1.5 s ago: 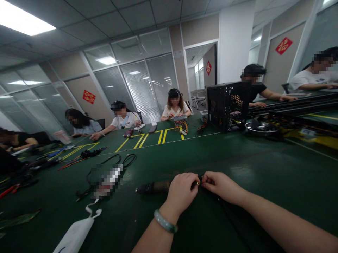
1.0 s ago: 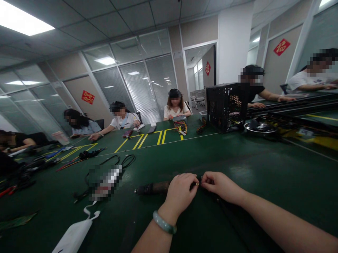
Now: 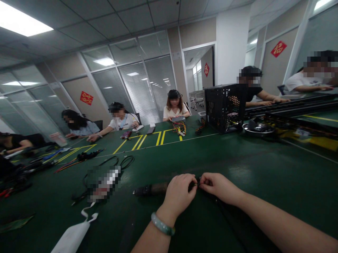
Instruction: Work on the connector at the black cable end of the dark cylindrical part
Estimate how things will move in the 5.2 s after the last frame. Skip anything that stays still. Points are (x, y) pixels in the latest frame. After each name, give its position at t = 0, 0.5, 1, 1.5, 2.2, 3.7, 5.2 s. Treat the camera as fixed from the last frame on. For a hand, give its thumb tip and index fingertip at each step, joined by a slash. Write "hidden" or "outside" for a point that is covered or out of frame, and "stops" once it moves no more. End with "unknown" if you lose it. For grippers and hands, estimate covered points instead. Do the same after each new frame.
right hand: (202, 186)/(201, 187) (202, 186)/(202, 187) (201, 185)/(201, 186) (201, 185)/(201, 186) (209, 196)/(212, 197) (201, 186)/(201, 186) (201, 185)/(200, 186)

